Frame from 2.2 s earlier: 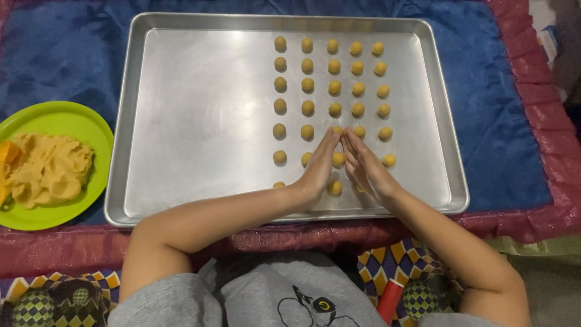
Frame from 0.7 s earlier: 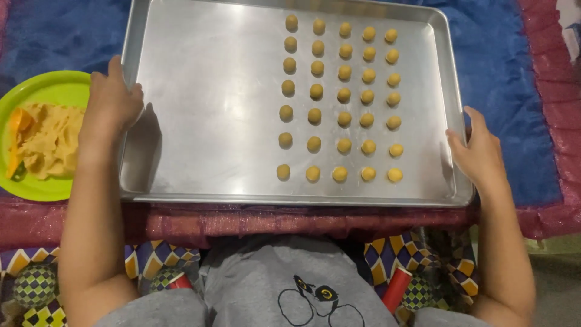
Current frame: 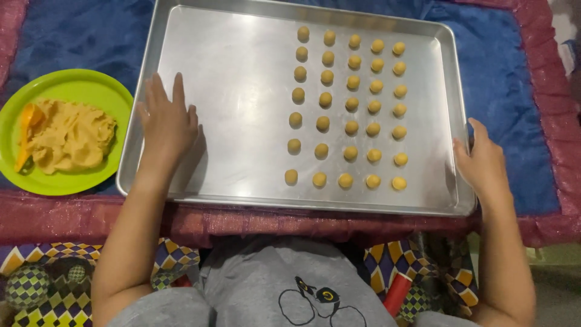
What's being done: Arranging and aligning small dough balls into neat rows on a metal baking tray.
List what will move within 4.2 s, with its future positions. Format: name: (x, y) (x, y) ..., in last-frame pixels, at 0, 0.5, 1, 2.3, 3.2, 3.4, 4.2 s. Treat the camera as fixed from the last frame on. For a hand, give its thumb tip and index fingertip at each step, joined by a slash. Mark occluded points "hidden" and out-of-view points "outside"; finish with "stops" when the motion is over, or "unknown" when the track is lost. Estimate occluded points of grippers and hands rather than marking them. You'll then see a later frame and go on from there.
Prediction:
metal baking tray: (301, 104) (293, 112) (293, 112) (293, 112) (293, 112) (293, 112) (284, 102)
green plate of dough with orange spoon: (65, 132) (65, 132) (65, 132) (80, 137) (61, 47) (54, 42) (54, 42)
left hand: (191, 110)/(176, 77) (200, 111)/(190, 82) (213, 113)/(205, 87) (53, 194)/(44, 197) (26, 90)/(3, 83) (49, 80)/(35, 75) (119, 94)/(117, 105)
right hand: (458, 144)/(474, 123) (475, 135)/(477, 116) (470, 145)/(481, 129) (345, 192)/(335, 168) (269, 218)/(256, 204) (358, 168)/(343, 146) (454, 115)/(454, 118)

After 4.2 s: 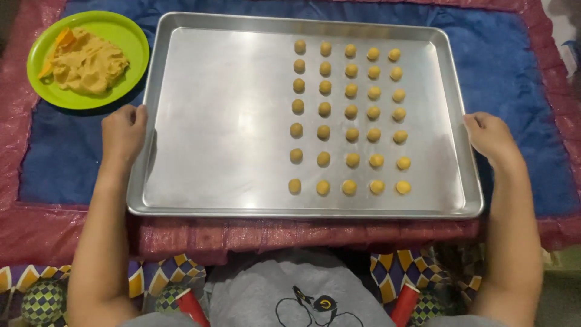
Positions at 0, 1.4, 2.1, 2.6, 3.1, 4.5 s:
left hand: (141, 109)/(138, 120) (337, 187)/(335, 183) (358, 41)/(353, 51) (367, 34)/(363, 43) (368, 30)/(365, 39) (369, 80)/(364, 85)
right hand: (469, 120)/(469, 122) (395, 170)/(387, 142) (398, 46)/(389, 50) (375, 37)/(369, 51) (380, 36)/(374, 49) (382, 86)/(374, 88)

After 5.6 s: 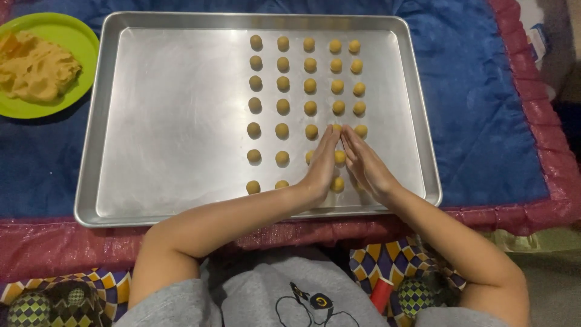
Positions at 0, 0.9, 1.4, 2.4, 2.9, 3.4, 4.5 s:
left hand: (335, 129)/(329, 126) (336, 127)/(332, 125) (334, 125)/(331, 124) (249, 118)/(276, 101) (261, 120)/(288, 110) (277, 137)/(306, 129) (357, 25)/(354, 34)
right hand: (354, 138)/(345, 125) (357, 137)/(350, 124) (356, 137)/(349, 125) (337, 191)/(342, 182) (342, 193)/(340, 166) (376, 47)/(377, 30) (384, 29)/(369, 40)

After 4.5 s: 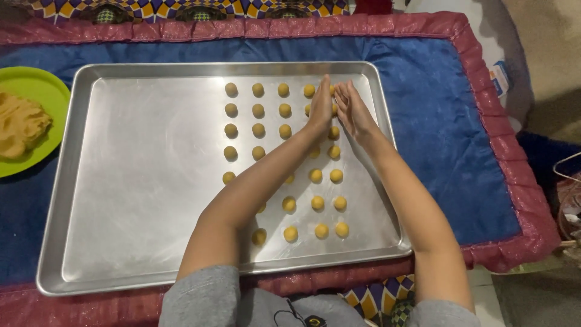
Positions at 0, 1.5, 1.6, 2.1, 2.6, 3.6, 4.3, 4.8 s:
small yellow dough ball: (334, 152) (334, 152) (334, 152) (334, 152) (334, 152) (342, 143) stops
left hand: (326, 73)/(326, 78) (228, 153)/(257, 145) (232, 156)/(262, 148) (241, 162)/(272, 156) (239, 161)/(273, 155) (252, 161)/(285, 159) stops
right hand: (351, 77)/(341, 83) (340, 135)/(340, 121) (333, 139)/(335, 124) (334, 140)/(336, 126) (336, 138)/(337, 124) (340, 149)/(341, 136) (347, 149)/(345, 131) (341, 173)/(342, 163)

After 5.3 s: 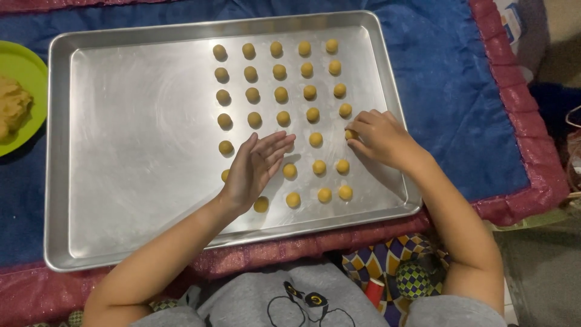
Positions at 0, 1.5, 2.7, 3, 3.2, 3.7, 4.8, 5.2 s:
metal baking tray: (224, 133) (224, 133) (224, 133) (224, 133) (224, 133) (235, 138) (217, 147) (208, 150)
small yellow dough ball: (342, 166) (356, 156) (352, 172) stops
small yellow dough ball: (345, 193) (345, 193) (359, 179) (358, 183) (352, 205) stops
left hand: (250, 132)/(287, 131) (260, 136)/(290, 136) (265, 139)/(293, 141) (266, 139)/(293, 140) (265, 139)/(290, 138) (74, 162)/(51, 161) (43, 156)/(42, 162) (41, 160)/(37, 165)
right hand: (349, 141)/(354, 133) (354, 165)/(357, 154) (358, 189)/(359, 178) (359, 192)/(358, 179) (372, 178)/(370, 157) (416, 132)/(413, 127) (395, 129)/(389, 130) (391, 139)/(389, 128)

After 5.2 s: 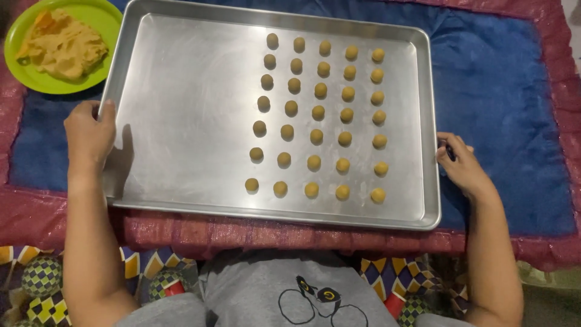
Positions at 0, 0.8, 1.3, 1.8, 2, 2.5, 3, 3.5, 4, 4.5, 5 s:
metal baking tray: (272, 112) (271, 109) (283, 138) (283, 138) (283, 138) (283, 138) (283, 138) (283, 138) (296, 116) (286, 113) (267, 113)
green plate of dough with orange spoon: (64, 44) (64, 44) (74, 44) (55, 39) (103, 31) (443, 124) (522, 126) (526, 138) stops
left hand: (109, 105)/(103, 110) (102, 101)/(86, 102) (75, 89)/(72, 88) (41, 85)/(25, 76) (73, 85)/(49, 58) (363, 119)/(363, 83) (420, 192)/(432, 185) (278, 223)/(283, 205) (245, 224)/(252, 218) (232, 224)/(239, 214) (345, 114)/(357, 85)
right hand: (435, 147)/(434, 137) (447, 145)/(439, 136) (477, 135)/(474, 120) (466, 135)/(462, 118) (441, 133)/(425, 117) (489, 158)/(480, 150) (527, 173)/(531, 165) (501, 180)/(485, 182) (451, 104)/(443, 109) (438, 115)/(430, 106) (459, 68)/(445, 58)

